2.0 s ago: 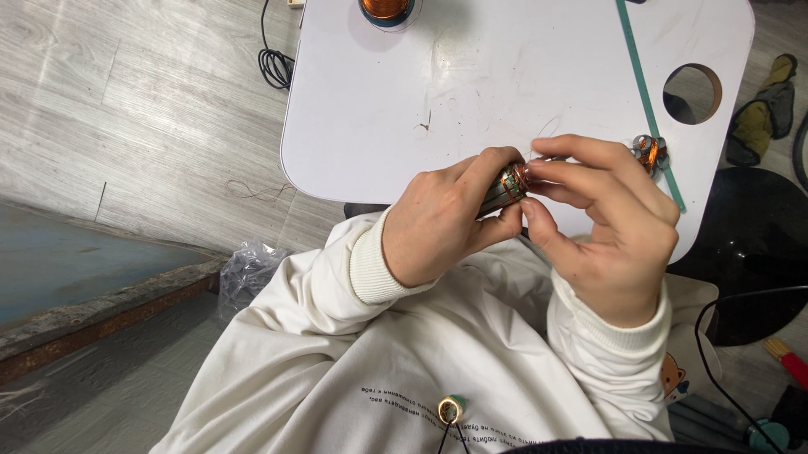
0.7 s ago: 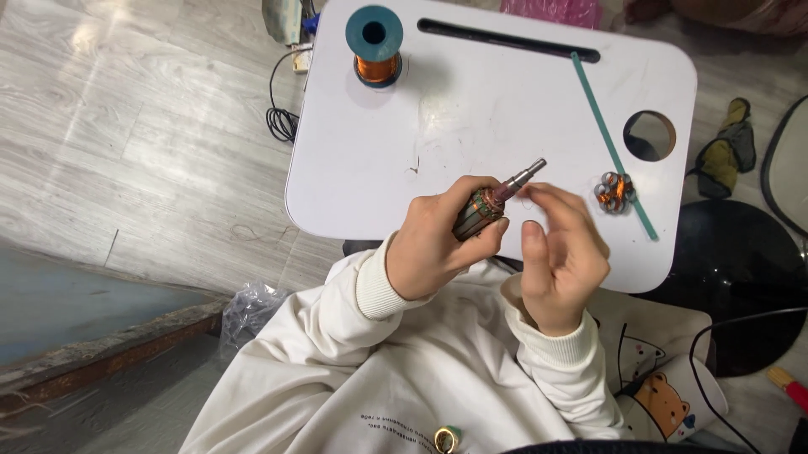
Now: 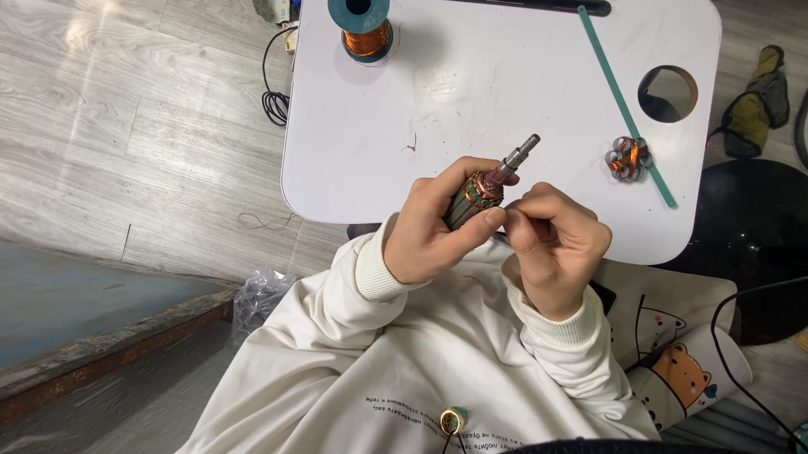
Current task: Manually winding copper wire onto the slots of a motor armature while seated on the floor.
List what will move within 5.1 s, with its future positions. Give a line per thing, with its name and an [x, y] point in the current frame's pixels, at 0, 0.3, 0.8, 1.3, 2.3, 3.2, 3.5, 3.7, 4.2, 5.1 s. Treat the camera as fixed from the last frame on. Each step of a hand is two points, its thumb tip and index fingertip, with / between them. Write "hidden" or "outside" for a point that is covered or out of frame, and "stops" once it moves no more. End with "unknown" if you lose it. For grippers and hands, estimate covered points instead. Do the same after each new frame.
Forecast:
left hand: [503, 209]/[513, 177] [480, 202]/[511, 183] [471, 203]/[499, 177] [472, 193]/[512, 171] [469, 194]/[506, 178] [475, 197]/[505, 165] stops

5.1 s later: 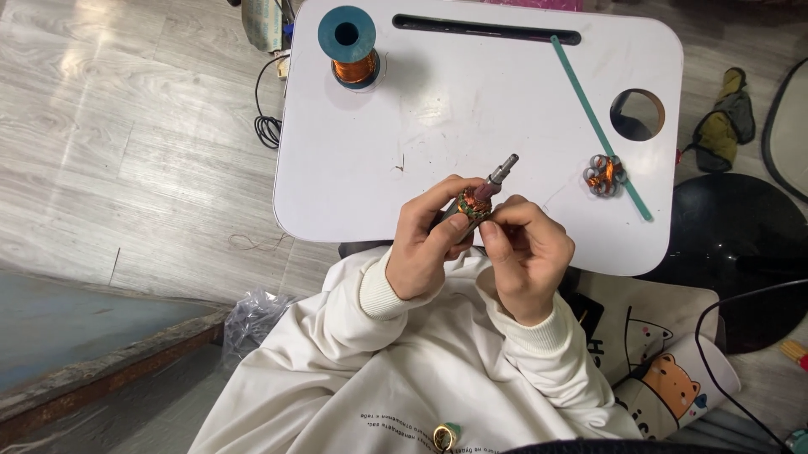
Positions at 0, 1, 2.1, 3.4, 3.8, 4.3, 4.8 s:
left hand: [463, 215]/[485, 188] [463, 213]/[494, 189] [456, 213]/[484, 184] [448, 203]/[483, 189] [459, 228]/[480, 207] [463, 221]/[484, 209] [465, 219]/[468, 188]
right hand: [486, 219]/[484, 233] [493, 225]/[491, 238] [482, 220]/[480, 239] [478, 226]/[481, 240] [470, 228]/[474, 241] [477, 219]/[478, 238] [491, 219]/[489, 223]

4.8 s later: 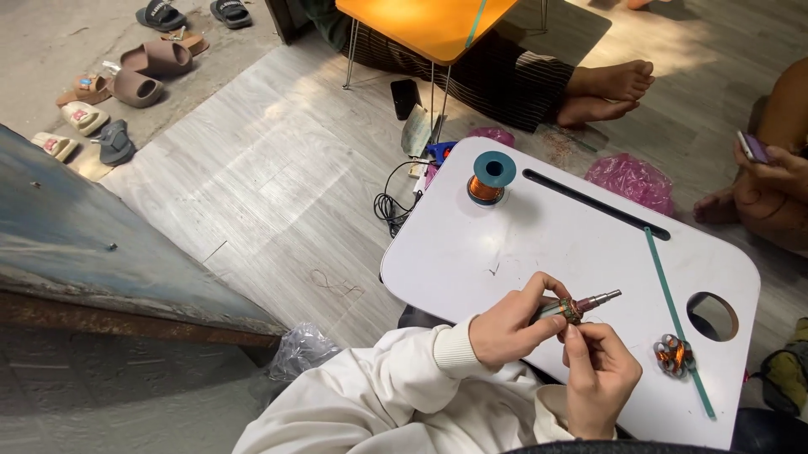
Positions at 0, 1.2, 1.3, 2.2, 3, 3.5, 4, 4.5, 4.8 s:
left hand: [556, 321]/[563, 299] [562, 321]/[563, 308] [561, 319]/[566, 307] [551, 302]/[562, 296] [560, 301]/[569, 294] [560, 296]/[581, 291] [554, 306]/[576, 297] [567, 301]/[593, 285] [561, 311]/[582, 296]
right hand: [570, 334]/[566, 338] [572, 335]/[566, 343] [569, 331]/[565, 344] [561, 313]/[556, 338] [572, 310]/[565, 333] [568, 311]/[564, 334] [571, 319]/[565, 340] [575, 314]/[567, 336] [568, 312]/[561, 331]

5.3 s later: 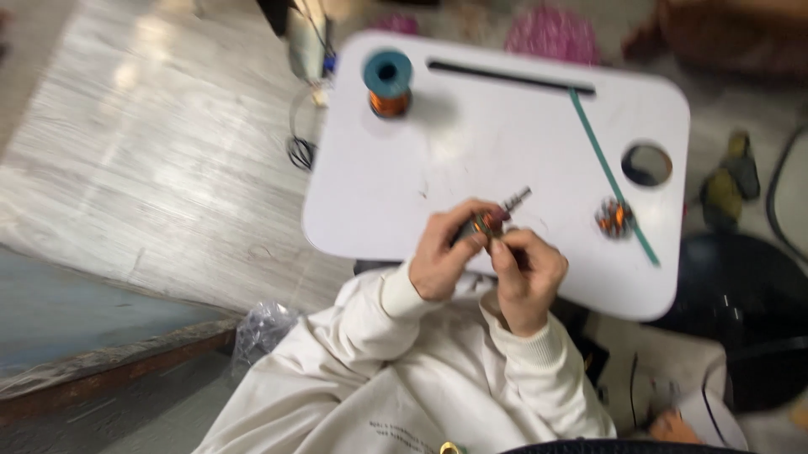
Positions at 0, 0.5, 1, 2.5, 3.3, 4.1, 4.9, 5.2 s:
motor armature with steel shaft: [489, 223] [487, 219] [489, 219] [486, 215] [488, 209] [490, 206] [499, 213] [495, 217]
left hand: [488, 234]/[507, 214] [485, 231]/[498, 192] [476, 220]/[502, 195] [482, 222]/[502, 212] [485, 219]/[506, 208] [489, 216]/[507, 208] [486, 213]/[510, 191] [475, 208]/[509, 192]
right hand: [496, 237]/[494, 260] [505, 234]/[499, 249] [497, 232]/[493, 254] [487, 227]/[484, 250] [485, 219]/[479, 245] [492, 223]/[488, 242] [500, 220]/[498, 245] [502, 227]/[502, 250]

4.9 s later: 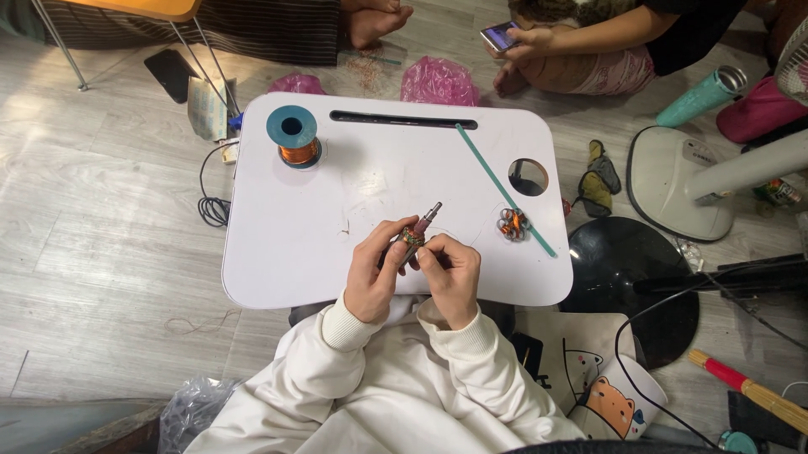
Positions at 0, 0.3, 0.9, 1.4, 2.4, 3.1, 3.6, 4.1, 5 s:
left hand: [400, 239]/[417, 216] [389, 237]/[416, 218] [410, 258]/[418, 232] [404, 247]/[422, 235] [405, 242]/[418, 209] [405, 241]/[419, 217] [413, 246]/[419, 214] [406, 256]/[418, 228] [396, 257]/[416, 232]
right hand: [414, 243]/[416, 266] [416, 249]/[421, 270] [418, 254]/[422, 274] [417, 251]/[417, 271] [417, 242]/[419, 265] [418, 240]/[424, 264] [424, 245]/[423, 265] [413, 254]/[421, 275] [419, 259]/[421, 277]

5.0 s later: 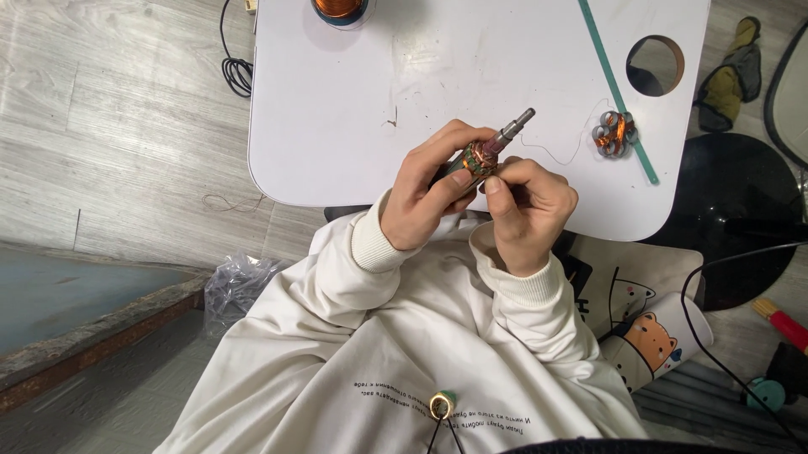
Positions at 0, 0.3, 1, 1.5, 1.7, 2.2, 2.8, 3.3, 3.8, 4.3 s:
left hand: [466, 169]/[498, 137] [468, 159]/[501, 118] [463, 176]/[492, 140] [463, 150]/[491, 107] [473, 169]/[495, 120] [463, 168]/[491, 132] [469, 180]/[489, 126] [460, 166]/[487, 120] [456, 150]/[495, 119] [460, 170]/[486, 125]

